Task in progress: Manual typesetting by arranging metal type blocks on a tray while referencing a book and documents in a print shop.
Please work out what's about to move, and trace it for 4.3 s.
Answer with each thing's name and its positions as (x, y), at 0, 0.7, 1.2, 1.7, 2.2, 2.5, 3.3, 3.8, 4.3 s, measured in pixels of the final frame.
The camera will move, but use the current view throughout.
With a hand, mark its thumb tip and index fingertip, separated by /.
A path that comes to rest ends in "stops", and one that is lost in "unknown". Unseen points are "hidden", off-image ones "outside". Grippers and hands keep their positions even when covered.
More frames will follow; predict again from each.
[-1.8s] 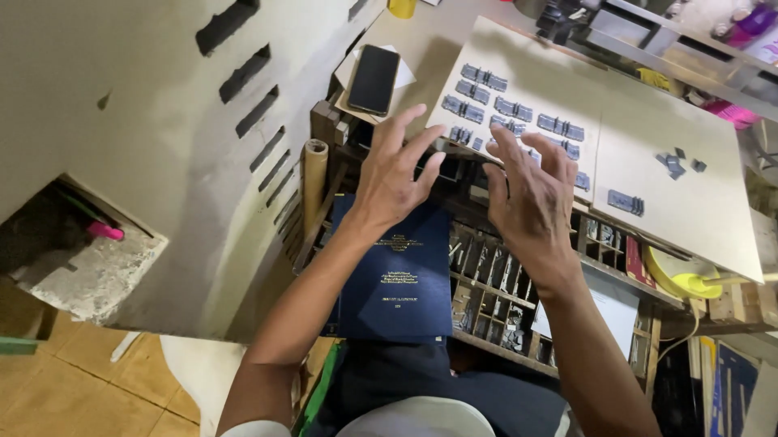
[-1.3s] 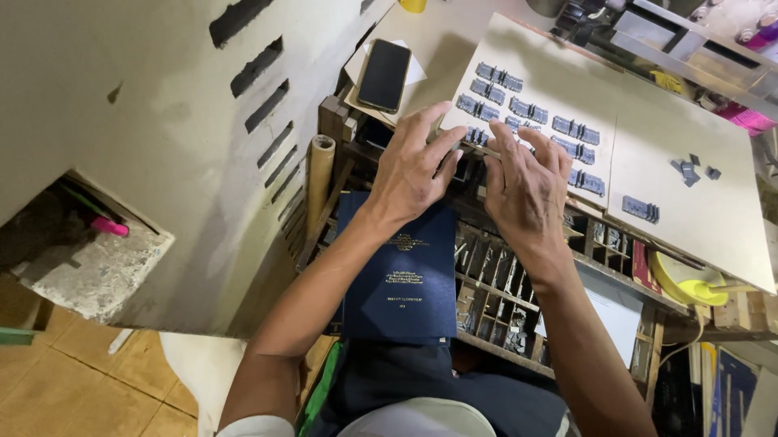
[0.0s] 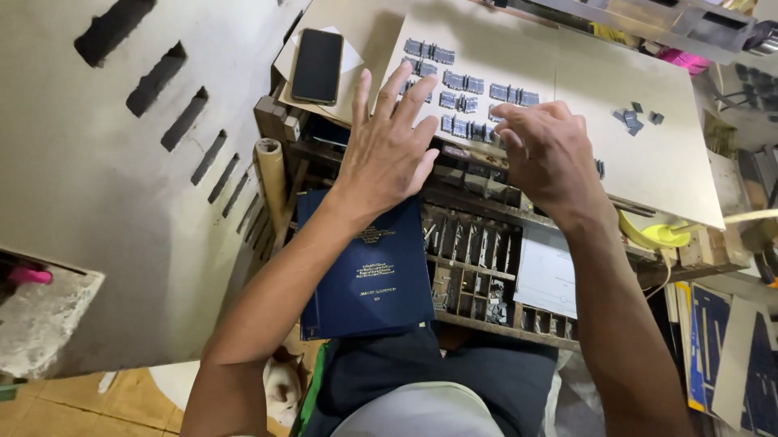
short row of metal type: (484, 134) (484, 134) (484, 134) (484, 134) (484, 134) (462, 128) (468, 130) (475, 133) hidden
left hand: (433, 154)/(423, 134) (430, 154)/(425, 134) (422, 158)/(423, 127) (375, 257)/(376, 252) stops
right hand: (501, 137)/(493, 119) (491, 133)/(496, 110) (519, 133)/(520, 112) (514, 193)/(511, 186) (477, 142)/(465, 121) (466, 141)/(460, 122) (465, 138)/(469, 125) (468, 144)/(478, 138) (468, 141)/(484, 124)

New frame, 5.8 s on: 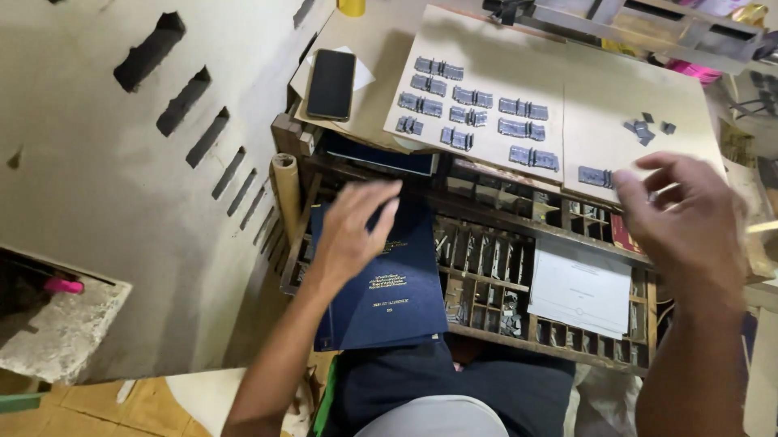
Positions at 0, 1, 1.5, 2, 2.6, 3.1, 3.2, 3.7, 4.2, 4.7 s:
thin metal type piece: hidden hidden hidden (612, 271) (677, 187) (678, 192) (678, 192) hidden hidden hidden
left hand: (395, 209)/(400, 188) (440, 143)/(453, 119) (555, 227)/(574, 192) (617, 266)/(618, 255) (589, 241)/(609, 223) (597, 253)/(608, 233) (612, 236)/(621, 224) (634, 220)/(626, 193) (620, 219)/(626, 191) (632, 209)/(638, 192)
right hand: (621, 182)/(634, 175) (565, 239)/(568, 230) (544, 240)/(557, 218) (612, 279)/(619, 273) (691, 198)/(680, 193) (674, 132)/(680, 132) (692, 134)/(693, 134) (660, 196)/(660, 196) (683, 199)/(677, 161) (648, 204)/(644, 171)

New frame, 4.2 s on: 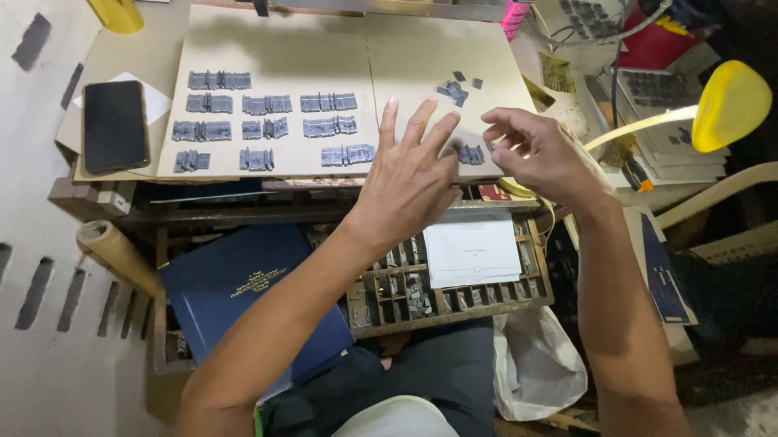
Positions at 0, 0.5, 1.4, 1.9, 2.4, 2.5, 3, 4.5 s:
left hand: (453, 191)/(448, 162) (459, 179)/(462, 159) (292, 240)/(282, 222) (285, 304)/(283, 294) (282, 305)/(280, 294) (282, 304)/(281, 294) (282, 304)/(282, 295) (290, 302)/(288, 290)
right hand: (497, 156)/(483, 120) (471, 169)/(462, 136) (468, 138)/(469, 118) (317, 164)/(303, 145) (254, 174)/(220, 123) (253, 174)/(218, 122) (254, 163)/(216, 116) (475, 81)/(477, 78)

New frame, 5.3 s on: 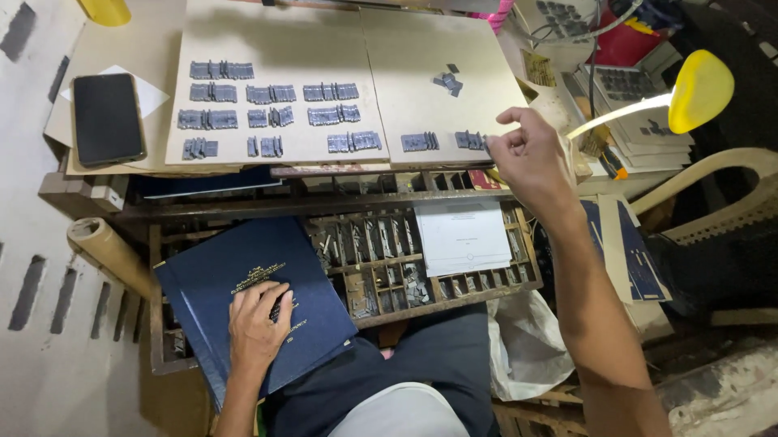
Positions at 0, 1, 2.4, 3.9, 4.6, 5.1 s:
right hand: (489, 142)/(494, 124) (488, 151)/(484, 133) (287, 155)/(254, 96) (501, 148)/(500, 107) (493, 145)/(484, 92) (488, 146)/(475, 101)

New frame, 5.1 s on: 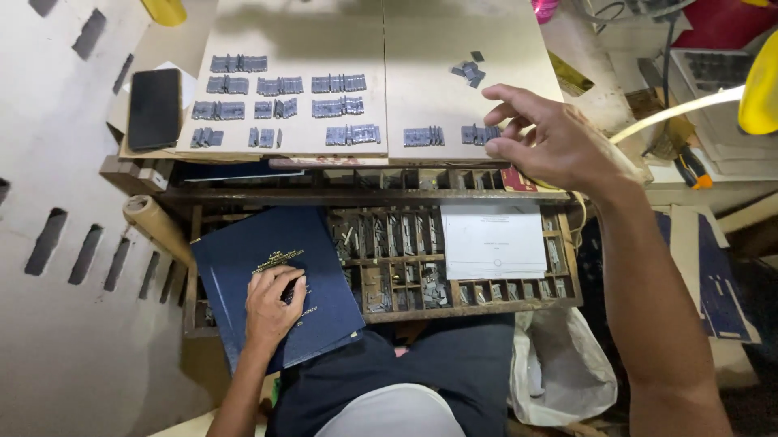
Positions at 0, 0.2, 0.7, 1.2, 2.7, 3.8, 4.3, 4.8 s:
stack of printed white pages: (494, 243) (494, 243) (494, 243) (494, 243) (494, 243) (479, 275) (473, 286) (474, 291)
single printed white sheet: (494, 240) (494, 240) (494, 240) (494, 240) (494, 241) (480, 275) (480, 284) (626, 317)
left hand: (302, 279)/(303, 275) (303, 277)/(304, 275) (302, 276)/(303, 275) (301, 275)/(301, 272) (460, 285)/(481, 263) (443, 330)/(456, 317) (428, 287)/(408, 261) (424, 285)/(429, 280)
right hand: (496, 146)/(485, 94) (489, 145)/(481, 96) (587, 192)/(587, 202) (493, 346)/(488, 342) outside (540, 316)/(522, 318) (516, 334)/(506, 333) (640, 384)/(636, 373)

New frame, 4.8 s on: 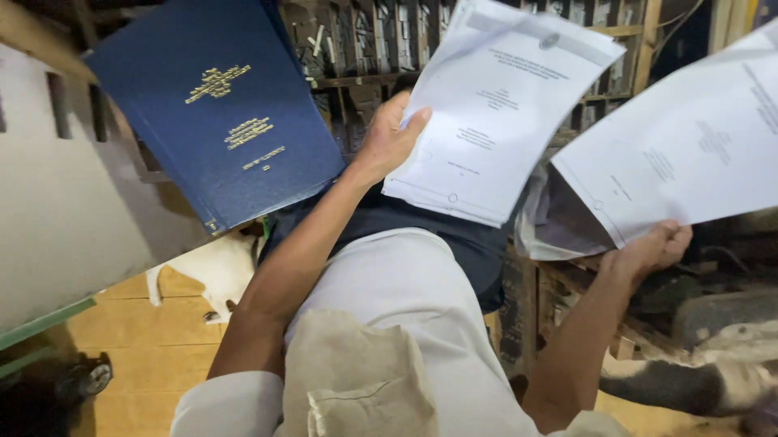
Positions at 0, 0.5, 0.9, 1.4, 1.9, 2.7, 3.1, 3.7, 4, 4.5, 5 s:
stack of printed white pages: (496, 115) (493, 117) (481, 120) (471, 117) (474, 117) (467, 129) (468, 136) (467, 136) (467, 137) (466, 137) (466, 126)
single printed white sheet: (687, 146) (598, 139) (577, 113) hidden hidden hidden hidden hidden hidden hidden hidden
left hand: (427, 109)/(435, 101) (418, 113)/(427, 110) (414, 116)/(420, 110) (411, 121)/(408, 108) (411, 124)/(393, 91) (410, 135)/(407, 108) (411, 140)/(401, 105) (409, 142)/(400, 109) (410, 144)/(403, 110) (409, 143)/(401, 108) (404, 141)/(393, 108)
right hand: (672, 224)/(673, 212) (560, 199)/(555, 194) (531, 187)/(528, 174) (518, 179)/(514, 164) (512, 165)/(502, 172) (504, 169)/(496, 167) (503, 173)/(495, 167) (502, 174)/(496, 166) (503, 174)/(495, 167) (501, 174)/(495, 166) (496, 167)/(496, 171)

